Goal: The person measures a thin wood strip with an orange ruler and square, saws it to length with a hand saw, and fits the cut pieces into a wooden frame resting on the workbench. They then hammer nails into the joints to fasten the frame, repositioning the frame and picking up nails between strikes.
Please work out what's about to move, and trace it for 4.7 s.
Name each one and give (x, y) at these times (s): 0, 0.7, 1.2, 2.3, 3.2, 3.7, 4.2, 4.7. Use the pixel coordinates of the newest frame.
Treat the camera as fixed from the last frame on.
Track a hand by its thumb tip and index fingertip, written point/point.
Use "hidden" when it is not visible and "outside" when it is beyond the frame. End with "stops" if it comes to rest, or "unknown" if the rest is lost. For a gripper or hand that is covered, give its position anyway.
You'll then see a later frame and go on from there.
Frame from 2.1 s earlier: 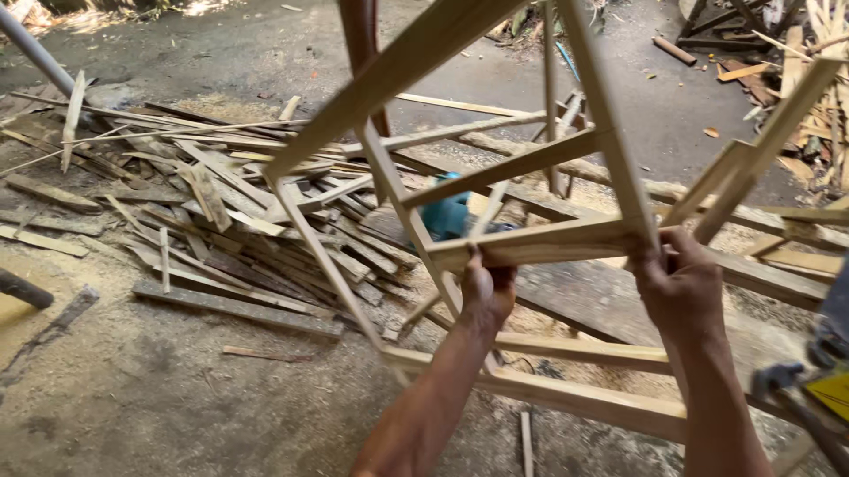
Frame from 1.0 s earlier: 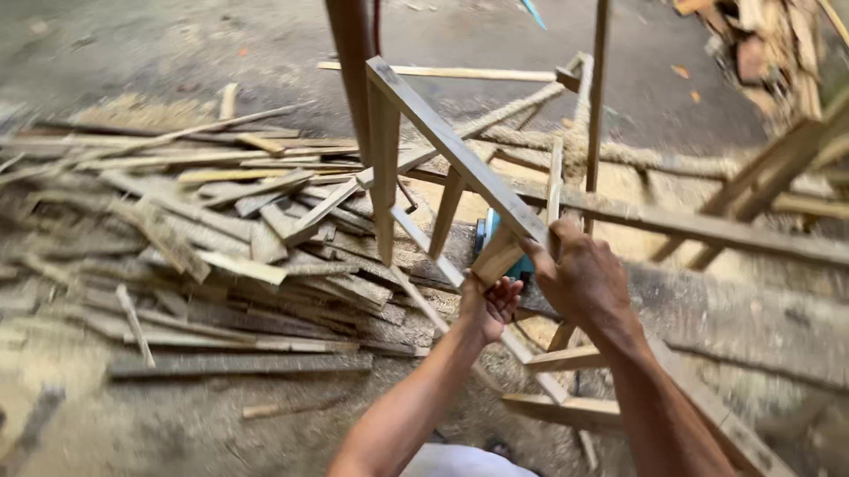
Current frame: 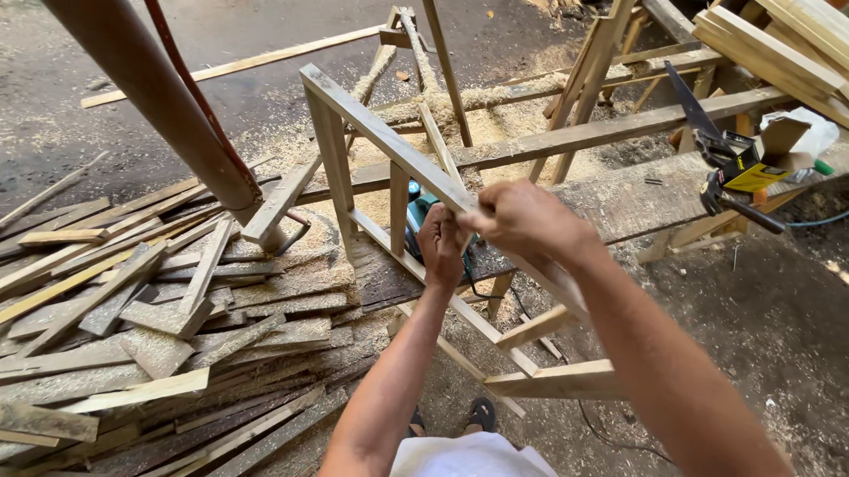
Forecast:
wooden frame: (451, 252) (436, 260) (444, 263) (476, 239) (473, 230) stops
teal electric planer: (427, 223) (433, 223) (478, 227) (498, 227) stops
claw hammer: (736, 207) (736, 207) (736, 207) (736, 207) (736, 207) (736, 207) (693, 218) (774, 225)
small bunch of nails: (653, 182) (653, 182) (653, 182) (653, 182) (653, 182) (673, 201) (697, 223) (725, 249)
left hand: (446, 209)/(462, 211) (421, 225)/(448, 227) (439, 232)/(449, 232) (481, 224)/(476, 210) outside (658, 193)/(658, 175) (643, 193)/(638, 188) (730, 245)/(722, 236)
right hand: (464, 214)/(484, 225) (410, 224)/(414, 220) (479, 228)/(483, 218) (623, 226)/(612, 211) outside (776, 243)/(767, 242) (710, 242)/(710, 227) (748, 240)/(752, 239)

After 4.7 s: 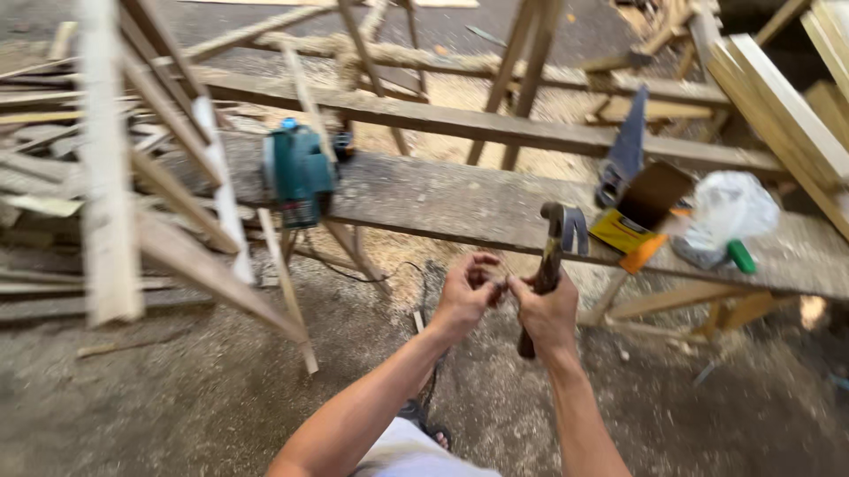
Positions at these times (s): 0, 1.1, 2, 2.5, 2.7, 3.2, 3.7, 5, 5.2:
wooden frame: (166, 186) (166, 186) (166, 186) (166, 186) (166, 186) (166, 186) (166, 186) (218, 144) (215, 143)
claw hammer: (548, 272) (78, 250) (105, 72) (32, 28) (19, 27) outside outside (123, 126) (120, 128)
small bunch of nails: (488, 278) (52, 298) hidden hidden hidden hidden hidden hidden hidden
single steel nail: hidden (109, 286) (68, 7) (184, 13) (191, 30) (191, 30) (193, 24) (201, 33) (201, 33)
left hand: (499, 278)/(499, 265) (71, 291)/(81, 281) outside outside (164, 9)/(169, 13) (163, 16)/(167, 21) (160, 21)/(164, 20) (195, 51)/(178, 33) (189, 54)/(172, 32)
right hand: (511, 276)/(521, 279) (37, 282)/(38, 282) (75, 81)/(77, 90) (11, 24)/(50, 34) (7, 7)/(43, 31) outside outside (114, 112)/(124, 128) (108, 114)/(120, 129)

